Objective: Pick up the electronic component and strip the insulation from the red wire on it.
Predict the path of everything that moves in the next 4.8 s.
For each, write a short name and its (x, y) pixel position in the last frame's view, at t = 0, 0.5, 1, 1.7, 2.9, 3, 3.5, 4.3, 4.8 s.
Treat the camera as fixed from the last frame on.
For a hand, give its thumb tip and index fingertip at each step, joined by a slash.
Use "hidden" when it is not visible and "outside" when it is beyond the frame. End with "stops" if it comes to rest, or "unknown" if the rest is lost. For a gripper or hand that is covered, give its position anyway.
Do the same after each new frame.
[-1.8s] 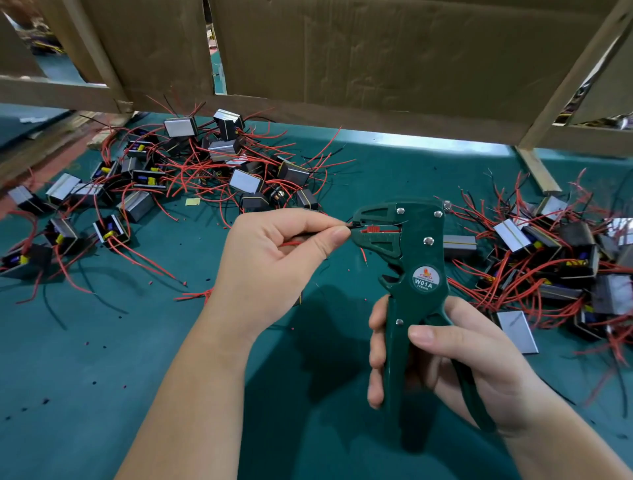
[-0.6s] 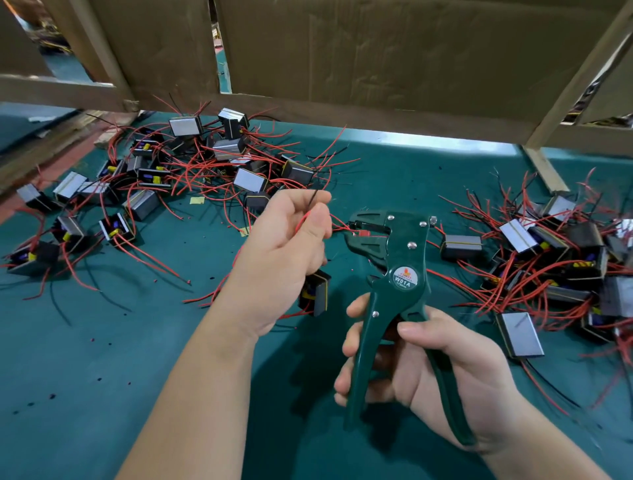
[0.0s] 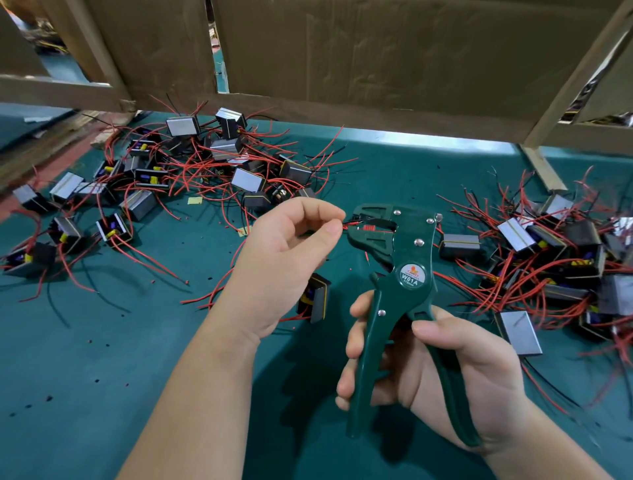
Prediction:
green wire stripper: (405, 275) (405, 277) (406, 277) (405, 281) (533, 223) (547, 222) (498, 237) (484, 254) (481, 245)
black component with red wires: hidden hidden hidden hidden (305, 217) (305, 217) (305, 217) (373, 223) (359, 268)
left hand: (337, 225)/(345, 219) (338, 227)/(341, 227) (345, 230)/(347, 224) (340, 234)/(353, 227) (259, 229)/(248, 206) (266, 239)/(248, 222) (243, 221)/(248, 227) (301, 197)/(307, 199) (330, 210)/(325, 216)
right hand: (407, 333)/(342, 311) (404, 339)/(346, 313) (410, 342)/(350, 316) (390, 338)/(360, 326) (486, 267)/(474, 232) (493, 263)/(493, 229) (452, 280)/(450, 253) (475, 274)/(383, 233) (497, 284)/(409, 233)

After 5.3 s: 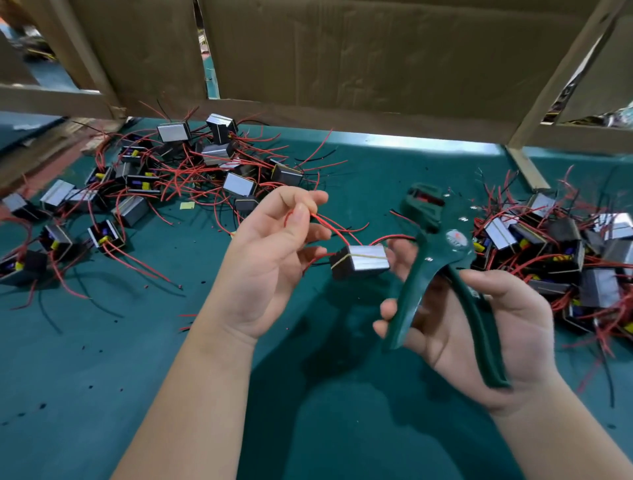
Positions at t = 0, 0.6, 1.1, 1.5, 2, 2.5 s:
green wire stripper: (445, 249) (449, 248) (459, 242) (400, 274) (402, 270) (413, 264)
black component with red wires: (360, 261) (337, 227) (383, 287) (349, 324) (349, 307) (346, 280)
left hand: (308, 210)/(313, 214) (300, 188)/(303, 191) (294, 195)/(332, 253) (374, 269)/(380, 285) (366, 239)/(359, 251) (325, 213)/(333, 232)
right hand: (470, 284)/(383, 247) (474, 272)/(389, 243) (483, 281)/(384, 244) (402, 325)/(333, 297) (402, 317)/(333, 264) (416, 310)/(343, 254)

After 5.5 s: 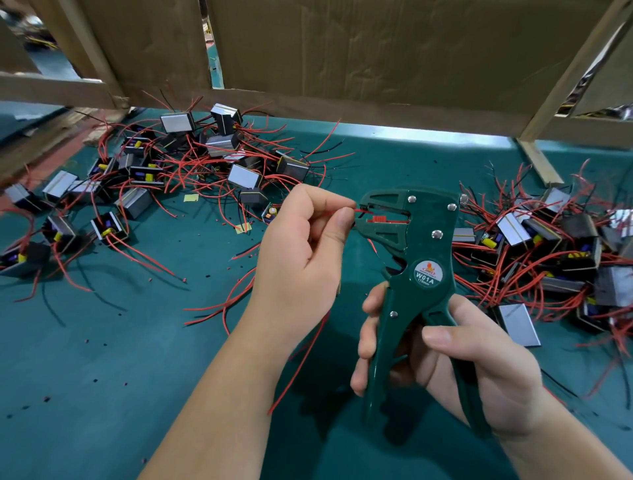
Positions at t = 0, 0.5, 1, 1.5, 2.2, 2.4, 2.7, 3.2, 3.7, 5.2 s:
green wire stripper: hidden (428, 273) (429, 273) (439, 258) (420, 265) (416, 269) (417, 276) (420, 277) (440, 262) (480, 238)
black component with red wires: hidden hidden hidden hidden (316, 283) (321, 276) (322, 275) (327, 274) (332, 291) hidden

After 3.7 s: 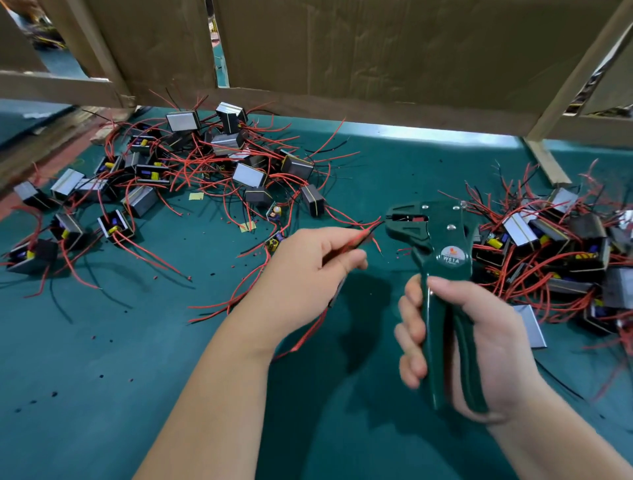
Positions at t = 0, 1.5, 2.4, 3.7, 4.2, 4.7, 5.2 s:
green wire stripper: (445, 262) (485, 238) (485, 244) (451, 248) (443, 251) (436, 262) (423, 271)
black component with red wires: (313, 200) (313, 200) (313, 200) (347, 254) (355, 279) (336, 271) (334, 272)
left hand: (360, 249)/(377, 248) (289, 217)/(281, 216) (228, 218)/(221, 190) (343, 213)/(359, 229) (352, 219)/(361, 212) (342, 209)/(364, 211) (351, 221)/(361, 218)
right hand: (441, 300)/(409, 305) (456, 276)/(421, 231) (509, 257)/(453, 261) (450, 286)/(385, 267) (450, 295)/(371, 266) (431, 315)/(368, 290) (424, 331)/(368, 305)

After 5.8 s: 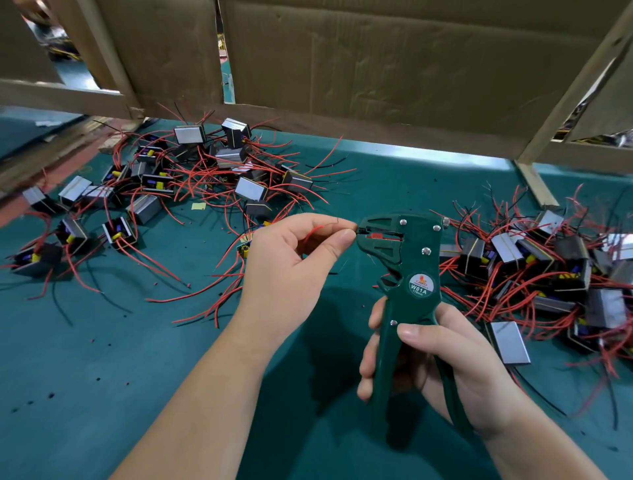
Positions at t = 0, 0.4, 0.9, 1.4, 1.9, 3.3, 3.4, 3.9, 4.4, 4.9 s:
green wire stripper: (414, 287) (435, 275) (439, 270) (413, 282) (408, 287) (385, 287) (404, 279) (484, 254) (487, 258) (471, 259)
black component with red wires: (334, 282) (339, 282) (323, 288) hidden hidden (346, 277) (362, 267) (460, 240) hidden hidden
black component with red wires: (250, 190) (250, 190) (250, 190) (250, 190) (250, 190) (250, 190) (250, 190) (250, 190) (247, 187) (315, 216)
left hand: (349, 233)/(357, 228) (335, 230)/(346, 233) (329, 228)/(350, 218) (337, 223)/(340, 227) (343, 230)/(350, 231) (328, 230)/(330, 216) (314, 229)/(323, 218) (286, 240)/(277, 207) (254, 181)/(230, 193) (318, 218)/(316, 184)
right hand: (390, 340)/(367, 324) (391, 309)/(394, 322) (438, 294)/(392, 289) (411, 338)/(363, 319) (409, 343)/(356, 323) (381, 357)/(329, 303) (385, 350)/(352, 287) (441, 291)/(442, 260) (444, 298)/(436, 270) (440, 298)/(414, 263)

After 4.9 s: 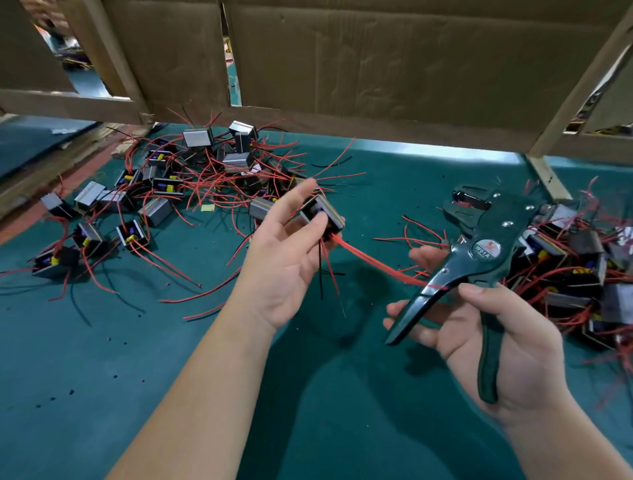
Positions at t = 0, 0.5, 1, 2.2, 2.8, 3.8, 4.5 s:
green wire stripper: (480, 255) (446, 264) (444, 264) (449, 263) (419, 277) (416, 285) (427, 280)
black component with red wires: (322, 215) (328, 214) (336, 238) (354, 308) (331, 267) hidden hidden
left hand: (325, 217)/(322, 184) (331, 226)/(333, 214) (326, 233)/(298, 210) (375, 259)/(376, 267) (351, 227)/(353, 233) (355, 233)/(358, 237) (345, 246)/(353, 226)
right hand: (448, 294)/(422, 260) (466, 310)/(389, 277) (451, 316)/(375, 283) (443, 312)/(387, 267) (428, 320)/(356, 299) (399, 337)/(366, 321) (387, 315)/(389, 326)

